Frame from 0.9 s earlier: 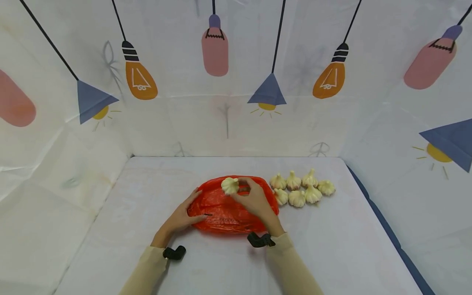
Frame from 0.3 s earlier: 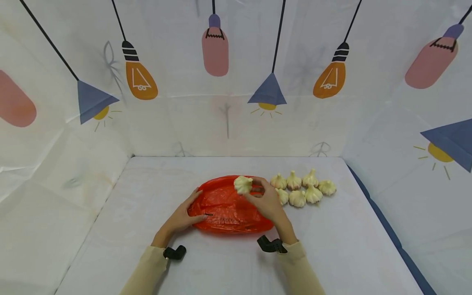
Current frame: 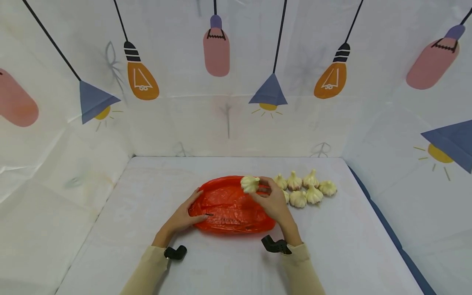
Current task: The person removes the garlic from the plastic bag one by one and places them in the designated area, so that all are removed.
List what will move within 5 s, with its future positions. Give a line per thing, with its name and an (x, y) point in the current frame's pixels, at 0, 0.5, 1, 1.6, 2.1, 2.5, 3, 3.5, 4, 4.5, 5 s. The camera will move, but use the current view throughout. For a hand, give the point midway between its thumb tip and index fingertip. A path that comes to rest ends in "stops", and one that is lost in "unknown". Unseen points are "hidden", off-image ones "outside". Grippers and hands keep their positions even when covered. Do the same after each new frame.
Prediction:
white garlic bulb: (249, 184) (258, 182) (266, 181) (271, 181) (277, 183) (281, 184) (286, 187) (296, 187) (306, 187) (316, 188) (324, 190)
right hand: (254, 188) (263, 186) (271, 185) (276, 185) (284, 187) (286, 189) (292, 192) (301, 191) (312, 191) (322, 192) (330, 194)

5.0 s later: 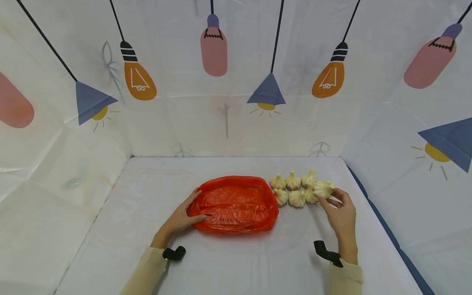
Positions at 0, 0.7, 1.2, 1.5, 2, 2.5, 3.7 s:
white garlic bulb: (322, 189) (327, 190) (330, 193) (331, 195) (333, 199) stops
right hand: (329, 194) (335, 194) (337, 196) (338, 199) (340, 204) stops

